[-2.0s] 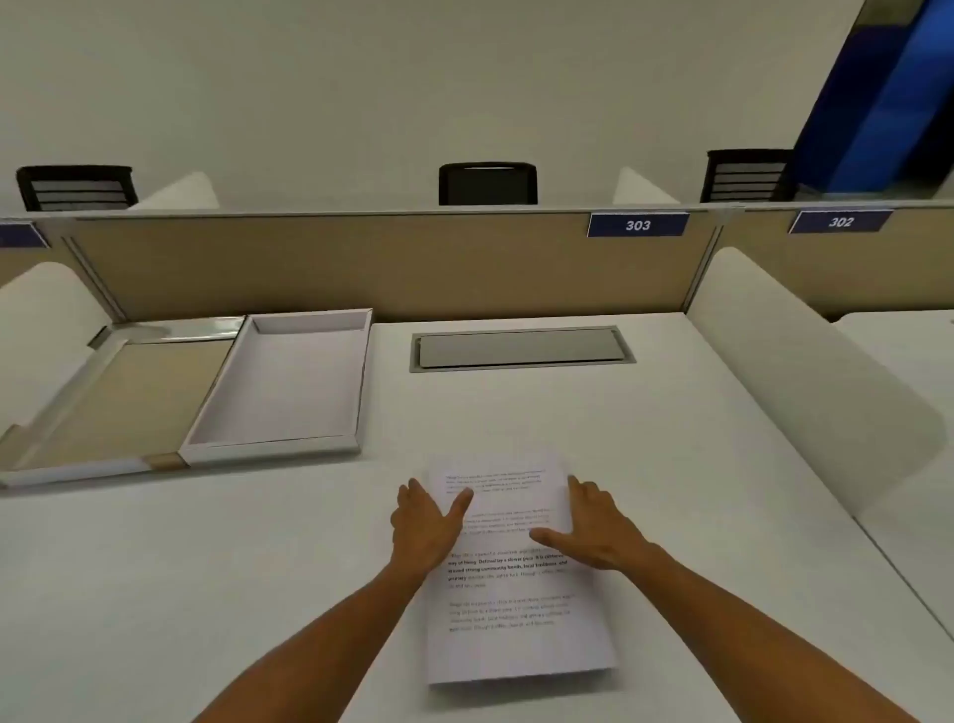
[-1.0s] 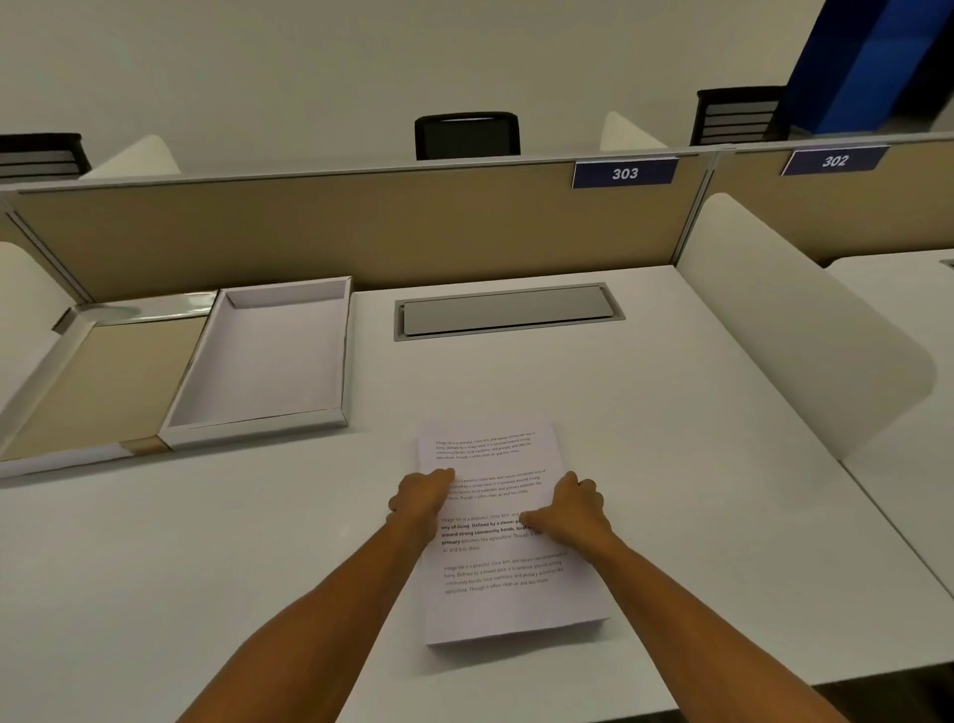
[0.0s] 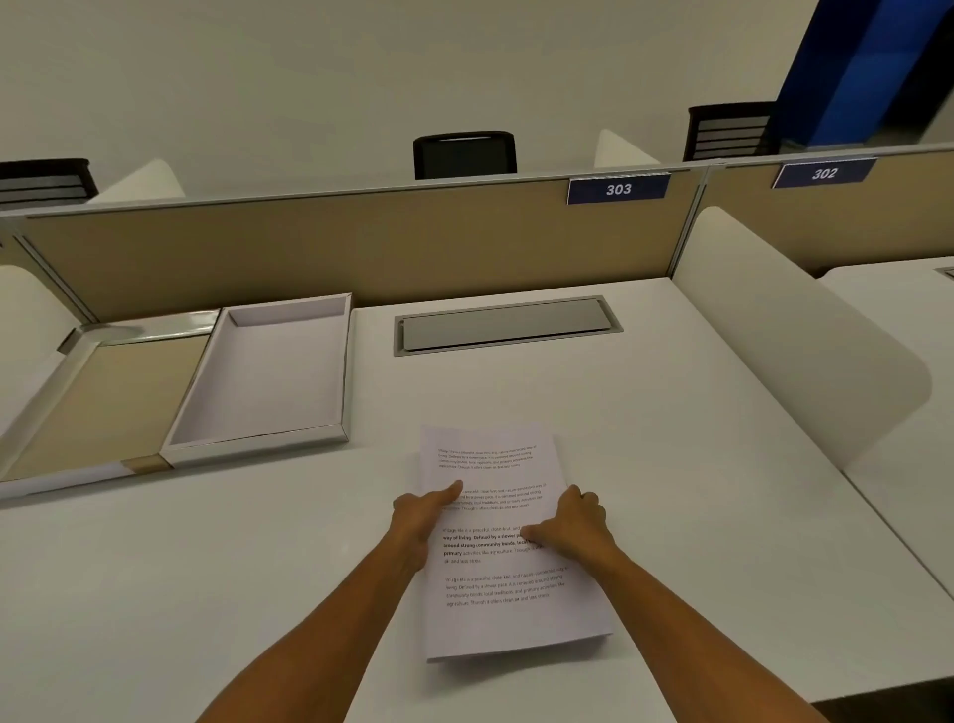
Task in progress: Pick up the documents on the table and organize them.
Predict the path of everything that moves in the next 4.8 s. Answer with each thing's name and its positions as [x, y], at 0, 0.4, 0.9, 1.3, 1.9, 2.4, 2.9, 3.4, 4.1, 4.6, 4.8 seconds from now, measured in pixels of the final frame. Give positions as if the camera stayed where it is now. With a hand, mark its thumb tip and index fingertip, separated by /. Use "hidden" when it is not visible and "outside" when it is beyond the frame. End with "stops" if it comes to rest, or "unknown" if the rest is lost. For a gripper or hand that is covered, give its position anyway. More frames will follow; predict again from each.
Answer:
stack of printed papers: [504, 535] [504, 532] [507, 500] [493, 446] [481, 444] [479, 439] [481, 442] [479, 445] [480, 452] [475, 439] [467, 444]
left hand: [470, 490]/[452, 499] [475, 501]/[460, 497] [479, 473]/[466, 447] [442, 442]/[435, 413] [443, 445]/[429, 409] [441, 446]/[427, 419] [442, 443]/[429, 417] [440, 452]/[427, 419] [442, 460]/[428, 428] [445, 451]/[430, 433] [436, 447]/[420, 437]
right hand: [516, 530]/[561, 499] [518, 529]/[561, 503] [540, 473]/[563, 454] [532, 433]/[534, 412] [518, 444]/[519, 399] [514, 433]/[513, 396] [511, 433]/[510, 394] [511, 439]/[511, 394] [515, 451]/[518, 413] [506, 444]/[510, 429] [493, 441]/[503, 432]

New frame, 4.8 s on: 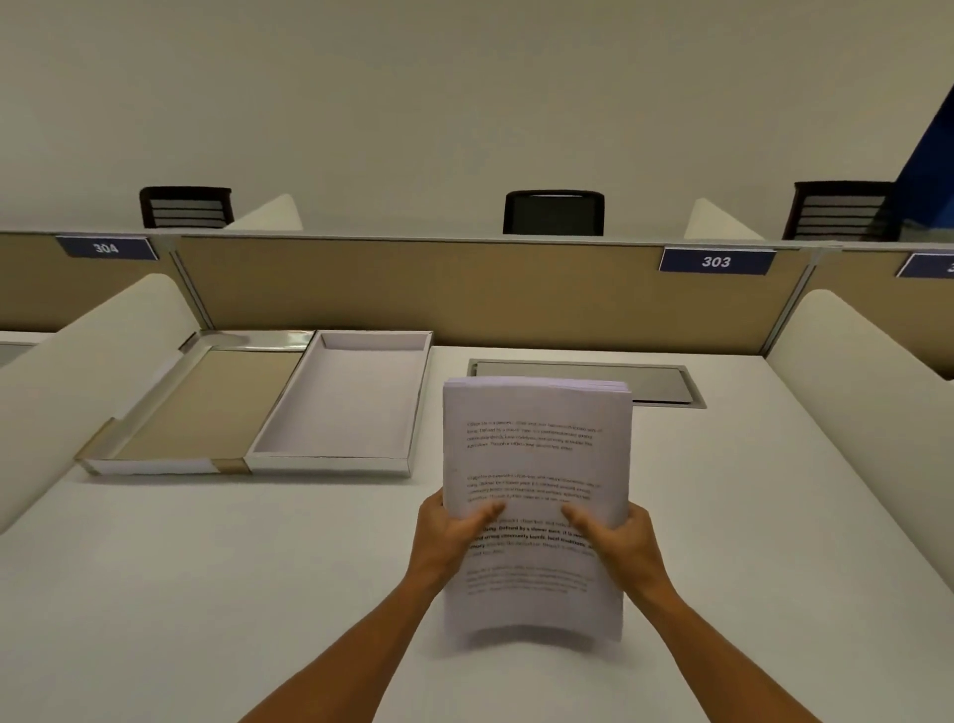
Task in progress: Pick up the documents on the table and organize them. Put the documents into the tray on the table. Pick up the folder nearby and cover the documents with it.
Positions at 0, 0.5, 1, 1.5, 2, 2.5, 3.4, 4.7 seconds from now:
stack of printed papers: [535, 510] [466, 495] [382, 437] [346, 386] [349, 379] [349, 394] stops
left hand: [502, 506]/[486, 491] [425, 465]/[414, 465] [337, 404]/[341, 415] [306, 355]/[306, 363] [314, 367]/[314, 370] [311, 378]/[311, 381] [318, 386]/[311, 388] [172, 395]/[159, 390]
right hand: [563, 512]/[572, 503] [491, 477]/[501, 479] [431, 407]/[420, 424] [401, 361]/[389, 379] [390, 356]/[384, 374] [392, 374]/[385, 389] [378, 381]/[391, 388] [270, 387]/[293, 367]

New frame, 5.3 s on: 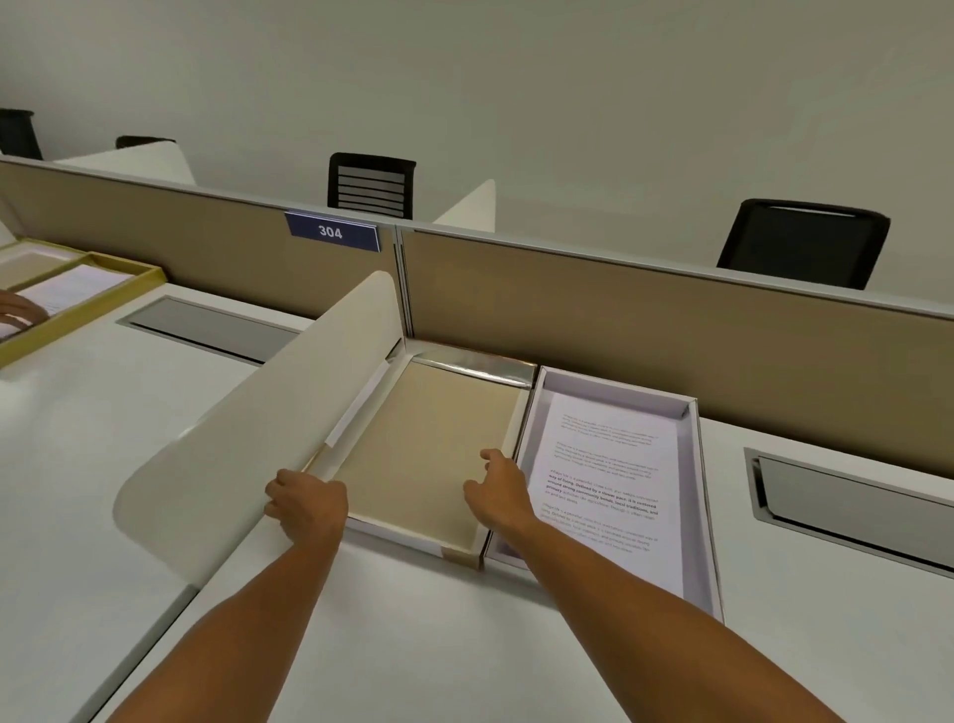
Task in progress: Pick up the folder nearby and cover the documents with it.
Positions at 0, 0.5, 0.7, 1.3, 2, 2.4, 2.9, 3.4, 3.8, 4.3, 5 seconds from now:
gold-edged folder (box lid): [417, 450] [421, 445] [418, 429] [492, 424] [559, 435] [584, 453] [594, 473] [606, 483] [606, 485] [604, 488] [603, 493]
left hand: [326, 499]/[298, 492] [309, 470]/[299, 454] [317, 448]/[297, 434] [454, 406]/[411, 389] [491, 460]/[473, 485] [493, 505]/[491, 520] [505, 507]/[490, 513] [522, 521]/[497, 510] [521, 515]/[504, 497] [517, 510]/[500, 480] [517, 517]/[501, 484]
right hand: [473, 487]/[484, 451] [473, 480]/[485, 447] [478, 464]/[493, 433] [477, 361]/[455, 368] [646, 439]/[622, 425] [693, 466]/[671, 459] [723, 508]/[696, 512] [714, 522]/[724, 523] [709, 522]/[718, 513] [704, 525]/[709, 516] [705, 530]/[699, 528]

